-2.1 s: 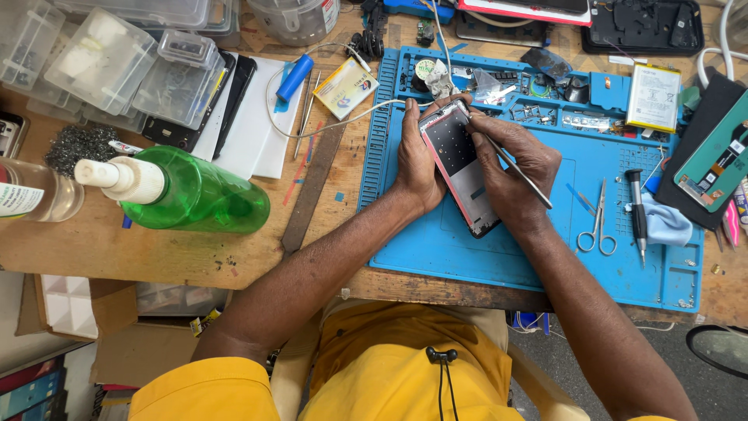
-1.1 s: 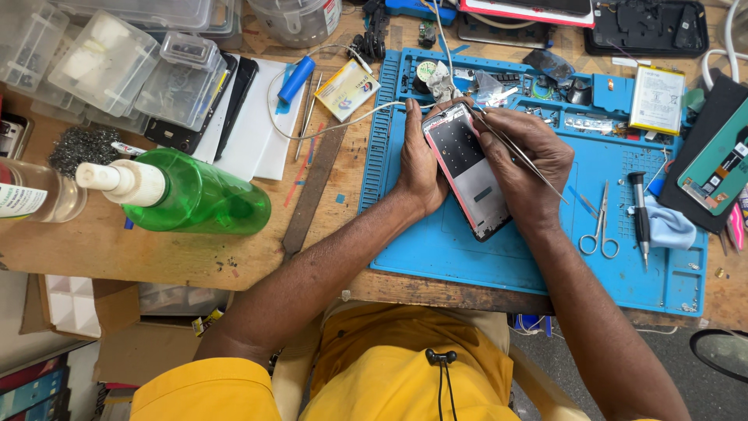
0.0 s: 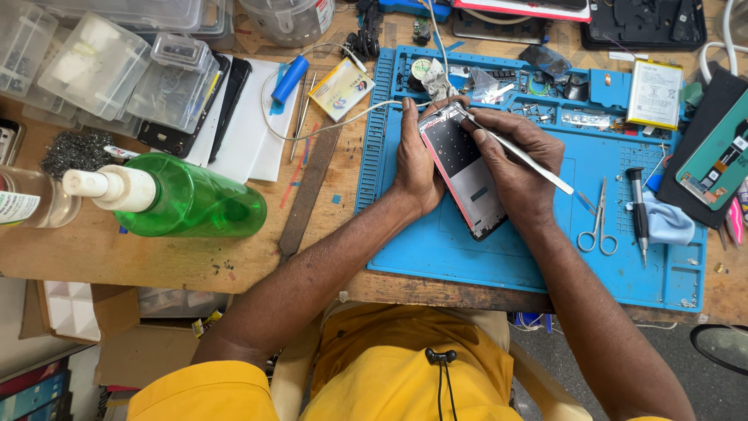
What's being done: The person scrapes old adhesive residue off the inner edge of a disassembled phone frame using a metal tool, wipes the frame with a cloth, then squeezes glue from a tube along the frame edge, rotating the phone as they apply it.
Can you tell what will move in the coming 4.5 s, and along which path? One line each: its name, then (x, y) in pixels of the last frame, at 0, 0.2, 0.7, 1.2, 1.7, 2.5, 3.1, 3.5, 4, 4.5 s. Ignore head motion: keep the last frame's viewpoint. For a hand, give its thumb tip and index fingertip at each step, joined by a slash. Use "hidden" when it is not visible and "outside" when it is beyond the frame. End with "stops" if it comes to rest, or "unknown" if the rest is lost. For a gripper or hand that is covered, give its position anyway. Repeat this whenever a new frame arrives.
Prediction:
flat metal tweezers: (519, 153) (520, 150) (523, 148) (538, 92) (541, 89) (556, 93) (539, 159) stops
light blue cloth: (667, 222) (667, 222) (667, 222) (667, 222) (667, 222) (667, 222) (675, 231) (679, 235) (494, 143) (507, 246)
left hand: (402, 98)/(462, 101) (404, 99)/(462, 102) (404, 98)/(463, 103) (405, 96)/(463, 98) (407, 98)/(463, 98) (407, 98)/(466, 99) (384, 103)/(453, 106) (382, 100)/(454, 100) (402, 91)/(474, 95) (406, 97)/(480, 107)
right hand: (475, 132)/(477, 114) (476, 130)/(478, 111) (476, 130)/(478, 112) (476, 95)/(483, 86) (473, 97)/(481, 90) (489, 91)/(499, 81) (631, 163)/(641, 144) (673, 229)/(683, 223) (498, 111)/(502, 95) (513, 215)/(522, 211)

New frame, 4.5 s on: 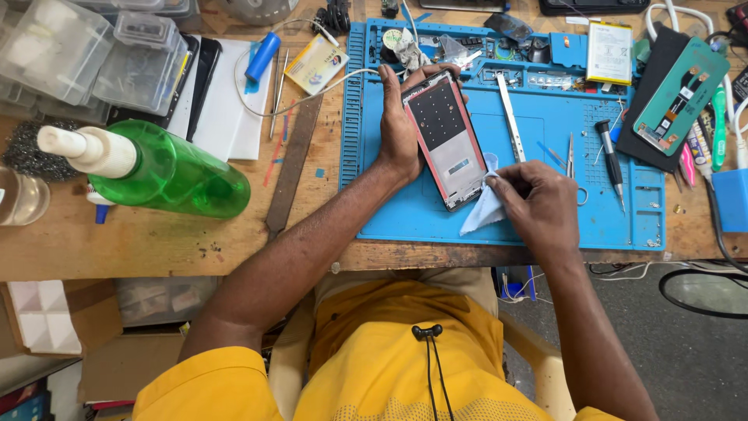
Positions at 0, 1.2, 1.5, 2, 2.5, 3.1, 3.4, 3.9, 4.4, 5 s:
red-edged phone frame: (446, 140) (439, 132) (434, 131) (426, 129) (424, 127) (432, 121) (431, 110) (435, 127) (404, 146) (361, 149)
light blue cloth: (486, 203) (434, 187) (414, 89) (465, 163) (454, 168) (438, 161) (389, 93) (466, 198) (613, 172) (613, 172)
left hand: (378, 68)/(450, 74) (360, 66)/(449, 68) (369, 64)/(449, 71) (367, 68)/(433, 79) (361, 66)/(430, 76) (370, 58)/(438, 61) (363, 57)/(437, 65) (368, 52)/(443, 55) (269, 124)/(351, 78) (269, 155)/(306, 112)
right hand: (490, 179)/(497, 175) (430, 226)/(442, 186) (386, 163)/(422, 81) (447, 236)/(470, 170) (429, 243)/(453, 175) (425, 229)/(445, 160) (378, 175)/(401, 88) (480, 234)/(486, 199) (510, 162)/(528, 132) (459, 200)/(460, 192)

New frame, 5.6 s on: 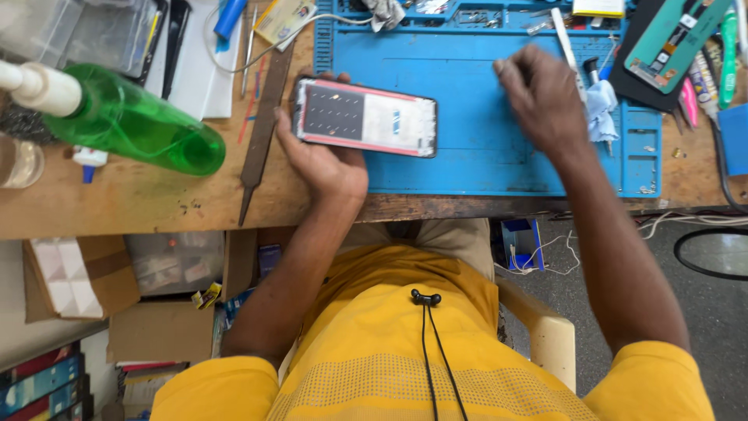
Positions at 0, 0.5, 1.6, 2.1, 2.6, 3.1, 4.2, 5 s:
red-edged phone frame: (365, 117) (405, 98) (422, 106) (434, 124) (426, 123) (415, 126) (426, 121) (418, 123)
green and white toothbrush: (728, 58) (728, 58) (728, 58) (728, 58) (728, 58) (727, 60) (606, 90) (164, 95)
left hand: (276, 111)/(310, 77) (289, 97)/(341, 77) (385, 124)/(346, 67) (398, 168)/(395, 80) (401, 164)/(412, 81) (399, 163)/(399, 94) (420, 171)/(414, 97) (173, 96)/(28, 39)
right hand: (500, 70)/(506, 80) (464, 107)/(461, 88) (486, 136)/(489, 87) (484, 163)/(497, 110) (548, 133)/(569, 92) (733, 119)/(740, 95) (610, 114)/(610, 87) (204, 143)/(142, 68)

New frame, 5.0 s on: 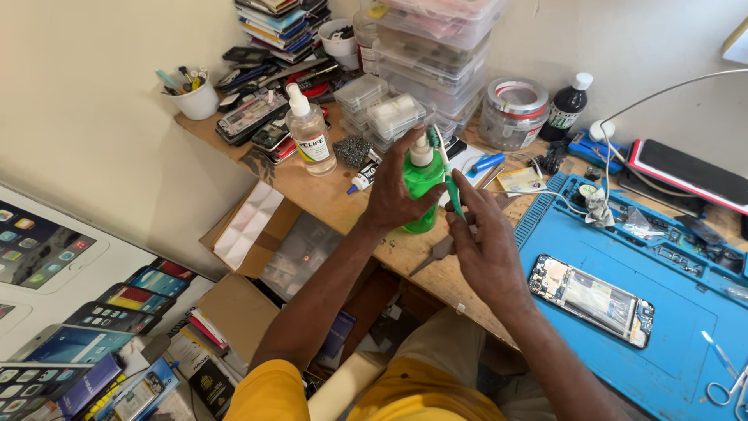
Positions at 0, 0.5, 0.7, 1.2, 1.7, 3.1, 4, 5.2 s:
red-edged phone frame: (590, 301) (590, 301) (590, 301) (590, 301) (588, 302) (587, 304) (586, 304) (609, 302)
green and white toothbrush: (450, 182) (442, 186) (441, 185) (636, 313) (672, 350) (691, 356) (719, 358) outside
left hand: (444, 184)/(417, 130) (443, 180)/(420, 135) (448, 182)/(419, 136) (528, 284)/(537, 243) (578, 338)/(616, 288) (578, 335)/(615, 286) (575, 339)/(614, 288) (586, 329)/(637, 288)
right hand: (449, 216)/(456, 166) (443, 223)/(449, 172) (443, 221)/(449, 171) (606, 367)/(628, 333) outside/(670, 378) outside/(695, 392) outside/(713, 402) outside

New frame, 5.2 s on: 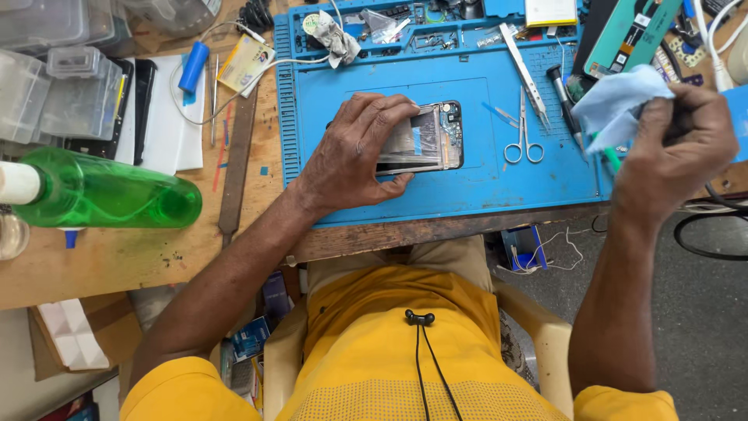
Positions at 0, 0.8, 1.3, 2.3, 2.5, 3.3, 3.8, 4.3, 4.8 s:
red-edged phone frame: (403, 138) (400, 147) (406, 155) (378, 120) (335, 149) (544, 145) (672, 154) (422, 201) (743, 83)
light blue cloth: (619, 105) (555, 101) (546, 97) stops
left hand: (406, 174)/(410, 111) (410, 183)/(416, 117) (409, 185)/(427, 107) (310, 156)/(311, 151) (271, 190)/(267, 188) (230, 260)/(228, 256) (336, 252)/(327, 216) (415, 274)/(407, 183) (432, 192)/(444, 163)
right hand: (654, 104)/(649, 96) (611, 62)/(605, 52) (446, 193)/(456, 113) outside outside (550, 150)/(527, 107) (670, 235)/(613, 150) (418, 281)/(439, 184) (657, 139)/outside

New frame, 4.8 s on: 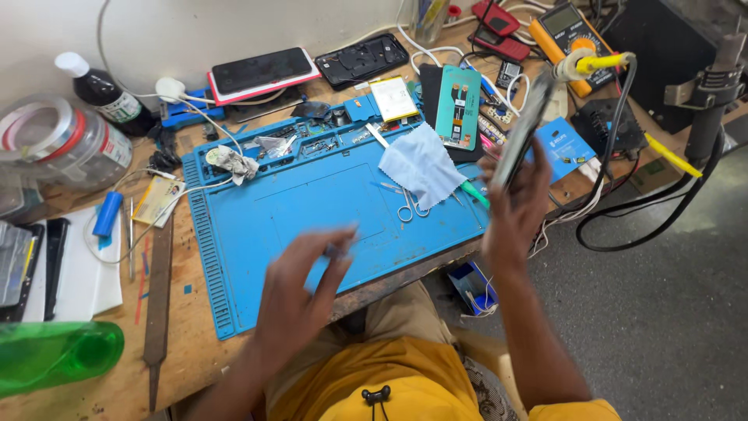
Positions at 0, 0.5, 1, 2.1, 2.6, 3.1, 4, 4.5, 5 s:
red-edged phone frame: (522, 131) (494, 54) (424, 142) (319, 233) stops
glue tube with blue cap: outside outside outside outside outside outside (321, 327) (322, 332) (344, 327)
left hand: (342, 264)/(343, 237) (436, 101)/(427, 79) (292, 99)/(288, 113) (194, 279)/(199, 272) (150, 253)/(131, 218) (3, 390)/outside (322, 375)/(310, 358) (281, 371)/(273, 352) (290, 349)/(283, 339)
right hand: (493, 178)/(536, 137) (486, 75)/(506, 64) (439, 188)/(448, 120) (439, 213)/(435, 209) (452, 195)/(445, 211) (447, 194)/(444, 200) (331, 304)/(319, 277) (347, 334)/(340, 313) (368, 333)/(367, 308)

